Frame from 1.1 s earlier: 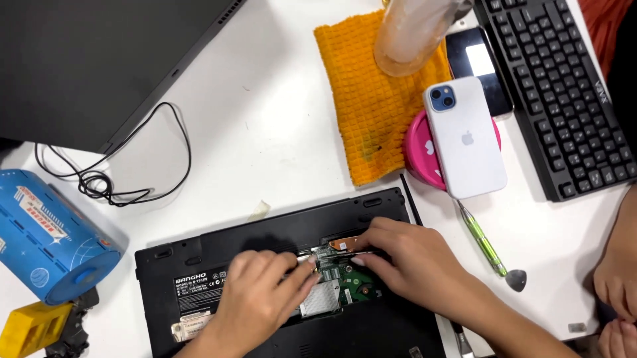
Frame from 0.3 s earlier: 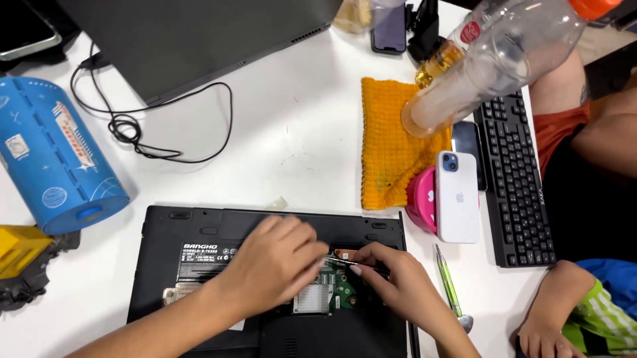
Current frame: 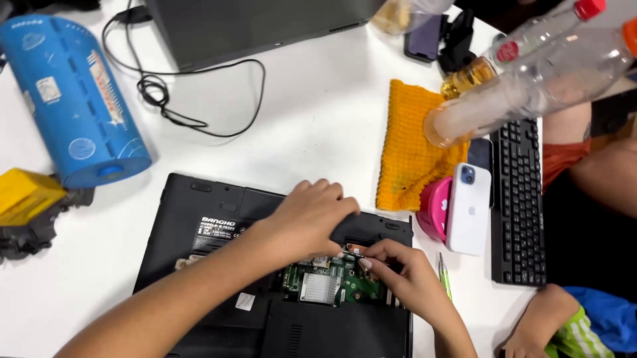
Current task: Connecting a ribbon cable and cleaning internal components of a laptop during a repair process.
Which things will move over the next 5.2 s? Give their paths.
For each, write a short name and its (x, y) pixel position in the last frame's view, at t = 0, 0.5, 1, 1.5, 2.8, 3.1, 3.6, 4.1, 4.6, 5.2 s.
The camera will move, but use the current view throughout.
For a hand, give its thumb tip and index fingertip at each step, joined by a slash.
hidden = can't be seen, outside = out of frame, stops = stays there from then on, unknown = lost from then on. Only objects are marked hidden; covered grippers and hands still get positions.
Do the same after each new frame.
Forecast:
green precision screwdriver: (445, 280) (445, 280) (445, 280) (445, 280) (406, 265) (370, 244) (364, 259) (351, 256) (351, 260) (355, 261)
metal tweezers: (355, 255) (360, 257) (386, 264) (432, 299) hidden hidden hidden hidden hidden hidden
left hand: (338, 255)/(353, 211) (342, 257)/(335, 215) (342, 255)/(343, 208) (339, 255)/(341, 209) (359, 226)/(345, 209) (355, 231)/(340, 217) (346, 243)/(354, 226) (341, 264)/(354, 246) (348, 246)/(344, 256) (350, 245)/(351, 256)
right hand: (363, 259)/(364, 267) (369, 261)/(369, 270) (397, 271)/(388, 272) (436, 313)/(439, 314) (428, 257)/(410, 257) (374, 243)/(383, 233) (370, 256)/(390, 250) (345, 257)/(371, 256) (347, 259)/(370, 259) (351, 260)/(371, 260)

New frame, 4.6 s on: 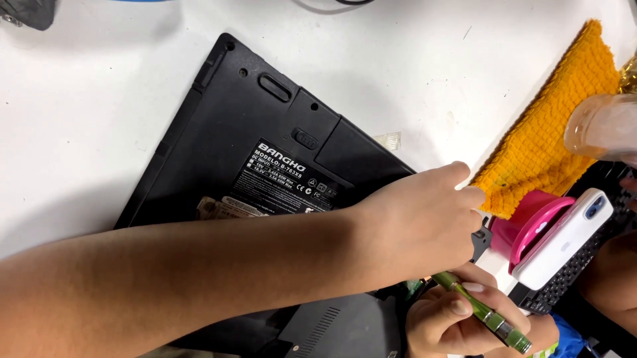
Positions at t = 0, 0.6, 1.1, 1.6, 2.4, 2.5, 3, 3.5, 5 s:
green precision screwdriver: (478, 309) (478, 307) (478, 305) (478, 304) (506, 326) (519, 336) (482, 285) (461, 292) (461, 292)
left hand: (433, 247)/(420, 255) (434, 246)/(425, 255) (432, 247)/(427, 254) (433, 240)/(432, 245) (418, 241)/(424, 250) (418, 237)/(419, 250) (415, 218)/(434, 223) (402, 245)/(455, 201) (345, 327)/(356, 283)
right hand: (469, 302)/(477, 295) (467, 299)/(473, 292) (473, 299)/(522, 303) (466, 294)/(495, 293) (551, 348)/(538, 321) (560, 330)/(530, 328) (463, 284)/(482, 282) (453, 294)/(413, 257) (457, 283)/(458, 288)

